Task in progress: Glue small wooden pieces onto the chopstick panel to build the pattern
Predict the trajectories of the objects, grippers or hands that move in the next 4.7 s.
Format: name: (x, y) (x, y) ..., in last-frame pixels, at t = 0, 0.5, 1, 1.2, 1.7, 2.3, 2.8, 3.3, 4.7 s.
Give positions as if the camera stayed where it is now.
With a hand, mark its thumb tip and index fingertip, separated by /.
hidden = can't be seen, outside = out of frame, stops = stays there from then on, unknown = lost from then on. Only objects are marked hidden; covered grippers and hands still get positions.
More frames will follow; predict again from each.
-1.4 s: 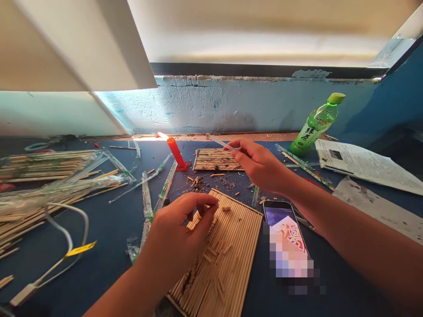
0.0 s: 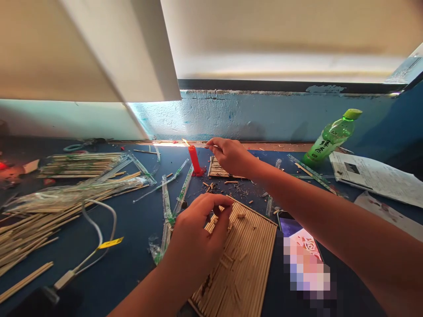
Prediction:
translucent hot glue stick: (201, 146) (201, 146) (201, 146) (201, 146) (201, 147) (200, 146) (202, 147) (202, 147) (254, 181)
left hand: (226, 210)/(232, 206) (222, 206)/(227, 201) (223, 206)/(229, 202) (224, 207)/(229, 202) (223, 207)/(230, 203) (223, 208)/(230, 203) (226, 209)/(231, 204) (226, 210)/(232, 204) (223, 193)/(218, 192)
right hand: (211, 148)/(207, 150) (212, 148)/(207, 150) (211, 148)/(207, 150) (212, 148)/(206, 150) (211, 148)/(206, 150) (212, 148)/(206, 150) (212, 148)/(207, 150) (214, 148)/(207, 152) (262, 181)/(258, 194)

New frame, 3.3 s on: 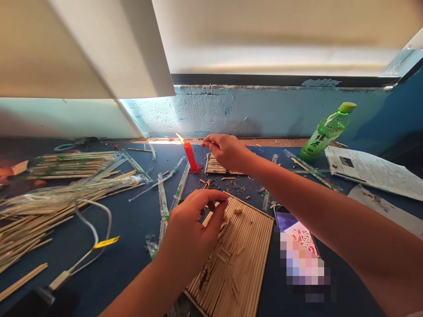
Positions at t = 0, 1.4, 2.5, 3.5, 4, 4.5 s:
translucent hot glue stick: (197, 144) (250, 176) (241, 184) (241, 185) (253, 170) hidden
small wooden piece: hidden (220, 186) (224, 184) (226, 184) (226, 186) (232, 190)
left hand: (222, 205)/(228, 200) (218, 189)/(213, 188) (223, 186)/(220, 184) (224, 186)/(223, 186) (225, 185)/(221, 187) (231, 192)/(228, 192)
right hand: (209, 144)/(202, 148) (258, 177)/(254, 189) (256, 191)/(248, 193) (255, 190)/(247, 194) (260, 169)/(257, 174) (241, 174)/(237, 168)

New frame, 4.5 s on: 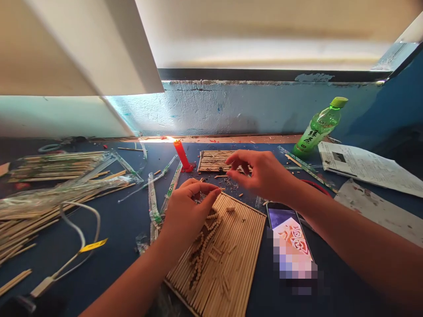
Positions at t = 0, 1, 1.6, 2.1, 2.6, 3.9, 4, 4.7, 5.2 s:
small wooden piece: (223, 188) hidden (224, 201) (228, 208) stops
left hand: (221, 191)/(218, 191) (224, 193)/(222, 195) (223, 205)/(226, 203) (223, 212)/(232, 207) (224, 212)/(233, 207) (225, 214)/(237, 211) (225, 214)/(237, 210) (224, 215)/(236, 211) (224, 210)/(231, 208)
right hand: (231, 173)/(227, 166) (224, 194)/(223, 195) (247, 206)/(245, 206) (244, 209)/(239, 208) (241, 210)/(237, 209) (239, 210)/(236, 208) (239, 210)/(236, 208) (238, 210)/(235, 210) (261, 221)/(245, 188)

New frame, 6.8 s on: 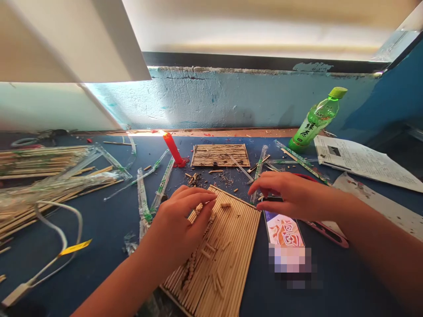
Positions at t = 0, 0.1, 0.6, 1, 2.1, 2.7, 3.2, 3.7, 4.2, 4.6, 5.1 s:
translucent hot glue stick: (243, 170) (243, 170) (243, 170) (243, 170) (238, 163) (262, 123) (258, 120) (223, 123) (187, 126) (174, 130) (171, 130)
small wooden piece: hidden hidden hidden (229, 206) (216, 197) (215, 193) (207, 188) (207, 187) (202, 186) (202, 188) (204, 192)
left hand: (213, 205)/(220, 200) (212, 204)/(219, 199) (218, 210)/(224, 206) (229, 215)/(233, 210) (212, 198)/(211, 198) (213, 195)/(212, 198) (202, 189)/(202, 192) (199, 186)/(200, 188) (201, 186)/(199, 181) (204, 189)/(202, 188) (210, 195)/(206, 191)
right hand: (260, 212)/(251, 200) (250, 230)/(242, 222) (238, 242)/(231, 247) (236, 208)/(238, 204) (245, 172)/(242, 169) (272, 131)/(265, 131) (265, 128)/(261, 136) unknown

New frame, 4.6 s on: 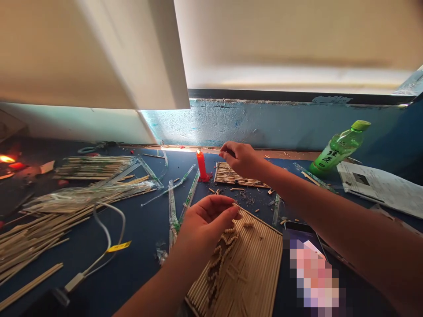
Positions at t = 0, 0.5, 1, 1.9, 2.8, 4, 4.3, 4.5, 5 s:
translucent hot glue stick: (212, 151) (209, 151) (210, 152) (210, 152) (210, 152) (249, 196) stops
right hand: (222, 154)/(222, 157) (219, 155)/(219, 158) (222, 155)/(219, 159) (220, 155)/(219, 159) (220, 155)/(219, 159) (264, 205)/(261, 211) stops

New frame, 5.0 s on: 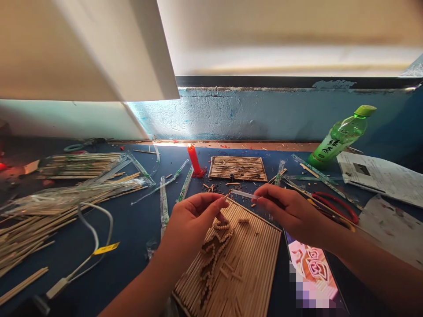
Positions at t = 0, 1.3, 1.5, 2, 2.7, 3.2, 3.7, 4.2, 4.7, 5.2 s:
translucent hot glue stick: (244, 195) (261, 180) (260, 180) (261, 182) (264, 187) stops
small wooden piece: (226, 197) (230, 202) (231, 203) (234, 211) (237, 212) (239, 221) stops
left hand: (228, 199)/(227, 202) (231, 204)/(228, 204) (233, 205)/(230, 206) (235, 214)/(231, 213) (235, 219)/(237, 214) (236, 223)/(239, 219) (238, 226)/(246, 220) (239, 228)/(249, 225) (238, 227)/(247, 223) (237, 225)/(246, 221)
right hand: (258, 202)/(256, 208) (269, 184)/(268, 187) (269, 185)/(267, 188) (257, 211)/(251, 200) (262, 212)/(259, 211) (259, 222)/(251, 220) (253, 224)/(250, 221) (252, 223)/(250, 222) (257, 216)/(251, 213) (260, 211)/(253, 208)

